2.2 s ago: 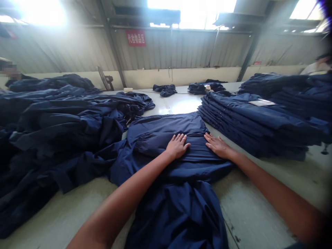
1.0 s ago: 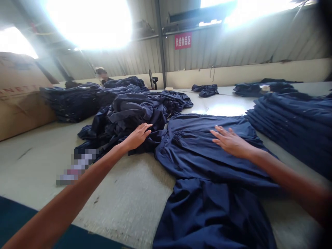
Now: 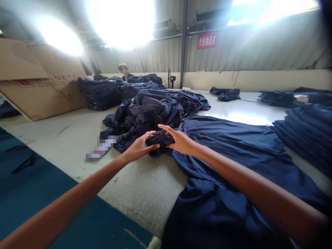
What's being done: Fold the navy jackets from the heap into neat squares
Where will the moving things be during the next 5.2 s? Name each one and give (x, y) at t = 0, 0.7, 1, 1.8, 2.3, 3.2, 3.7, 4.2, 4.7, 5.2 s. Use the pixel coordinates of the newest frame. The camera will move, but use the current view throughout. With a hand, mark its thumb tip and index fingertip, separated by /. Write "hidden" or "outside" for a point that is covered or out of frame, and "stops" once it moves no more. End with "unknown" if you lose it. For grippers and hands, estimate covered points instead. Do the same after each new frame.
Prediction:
navy hooded jacket: (228, 165) (229, 167) (232, 166) (236, 168) (232, 168) (224, 168) (222, 170) (221, 168) (220, 168) (222, 166)
left hand: (158, 146)/(157, 136) (131, 82)/(124, 82) (145, 98)/(138, 101) (166, 136)/(168, 139) (178, 162)/(183, 155) (171, 164)/(175, 155) (176, 154)/(178, 149) (185, 157)/(188, 148) (200, 143)/(200, 134) (194, 132)/(196, 130)
right hand: (168, 146)/(159, 125) (196, 144)/(192, 139) (197, 144)/(193, 140) (190, 131)/(189, 132) (256, 53)/(235, 51) (284, 148)/(281, 141) (273, 161)/(270, 151) (269, 155)/(263, 152) (215, 148)/(212, 139) (214, 145)/(211, 140)

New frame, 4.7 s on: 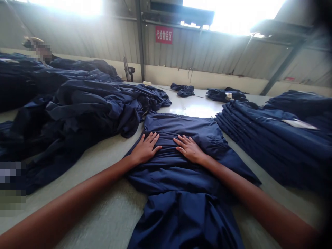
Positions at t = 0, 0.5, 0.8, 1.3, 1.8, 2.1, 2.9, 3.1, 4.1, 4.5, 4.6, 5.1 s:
left hand: (162, 147)/(161, 136) (153, 136)/(156, 132) (155, 145)/(158, 138) (156, 145)/(158, 137) (155, 144)/(156, 136) (152, 141)/(153, 134) (154, 142)/(157, 137) (164, 157)/(164, 155) outside/(171, 246) (158, 245)/outside (158, 243)/outside (175, 156)/(173, 158)
right hand: (176, 148)/(173, 140) (175, 146)/(172, 140) (156, 148)/(156, 139) (182, 148)/(179, 141) (207, 151)/(202, 143) (202, 148)/(197, 141) (205, 149)/(201, 143) (202, 153)/(198, 151) (209, 240)/(193, 219) outside outside (212, 154)/(207, 154)

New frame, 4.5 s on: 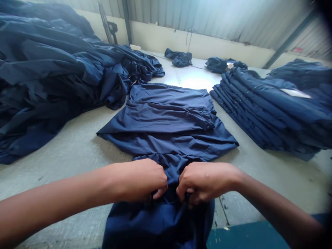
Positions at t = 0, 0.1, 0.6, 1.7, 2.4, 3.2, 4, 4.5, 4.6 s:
navy hooded jacket: (169, 140) (168, 140) (174, 134) (171, 125) (173, 124) (173, 124) (168, 124) stops
left hand: (148, 196)/(154, 202) (148, 195)/(152, 202) (163, 122)/(162, 126) (169, 137)/(179, 100) (146, 112)/(155, 93) (142, 104)/(150, 87) (142, 115)/(155, 97) (135, 114)/(149, 97) (136, 114)/(151, 97)
right hand: (190, 210)/(185, 208) (191, 214)/(190, 208) (202, 119)/(197, 121) (197, 128)/(200, 120) (207, 116)/(204, 113) (213, 111)/(211, 110) (215, 122)/(209, 110) (218, 132)/(215, 118) (219, 130)/(216, 118)

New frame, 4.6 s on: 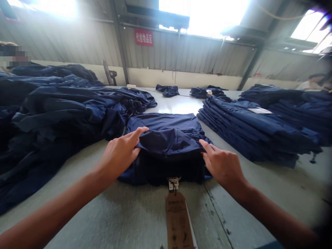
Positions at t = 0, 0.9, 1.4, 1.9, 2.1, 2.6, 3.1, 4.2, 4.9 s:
left hand: (134, 145)/(146, 130) (165, 147)/(169, 135) (165, 152)/(167, 142) (164, 152)/(165, 141) (164, 152)/(165, 142) (165, 153)/(169, 145) (177, 172)/(175, 170) (174, 171)/(175, 171) (174, 167)/(175, 165)
right hand: (206, 150)/(202, 139) (173, 150)/(168, 135) (173, 153)/(169, 142) (175, 150)/(174, 140) (174, 151)/(174, 142) (178, 147)/(174, 138) (179, 176)/(180, 177) (186, 174)/(176, 175) (176, 176)/(175, 169)

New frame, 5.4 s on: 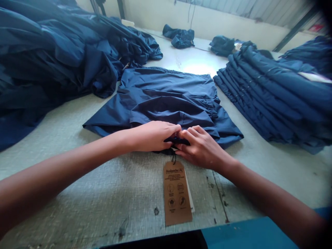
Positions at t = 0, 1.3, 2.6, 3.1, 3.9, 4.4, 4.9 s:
bunch of cardboard hang tags: (177, 193) (177, 193) (165, 197) (162, 190) (192, 193) (193, 180) (193, 180)
left hand: (172, 144)/(176, 140) (167, 155)/(169, 156) (153, 181)/(160, 169) (144, 172)/(149, 166) (156, 184)/(174, 175) (160, 179)/(168, 177) (156, 179)/(163, 176)
right hand: (176, 152)/(177, 148) (183, 150)/(184, 151) (190, 144)/(190, 149) (178, 163)/(179, 157) (177, 163)/(168, 156) (183, 152)/(172, 150) (183, 161)/(170, 153)

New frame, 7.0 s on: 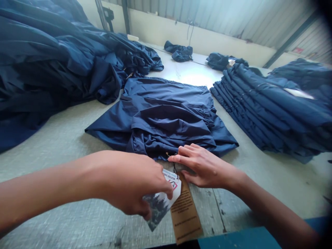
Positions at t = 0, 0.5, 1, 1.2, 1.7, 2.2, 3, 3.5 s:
bunch of cardboard hang tags: (171, 201) (174, 203) (177, 205) (175, 216) (177, 210) (176, 218) stops
right hand: (181, 172)/(168, 161) (187, 165)/(173, 157) (200, 199)/(186, 192) (206, 207)/(196, 200) (190, 212)/(181, 196) (190, 212)/(182, 186) (182, 119)/(179, 107) (175, 121)/(171, 112)

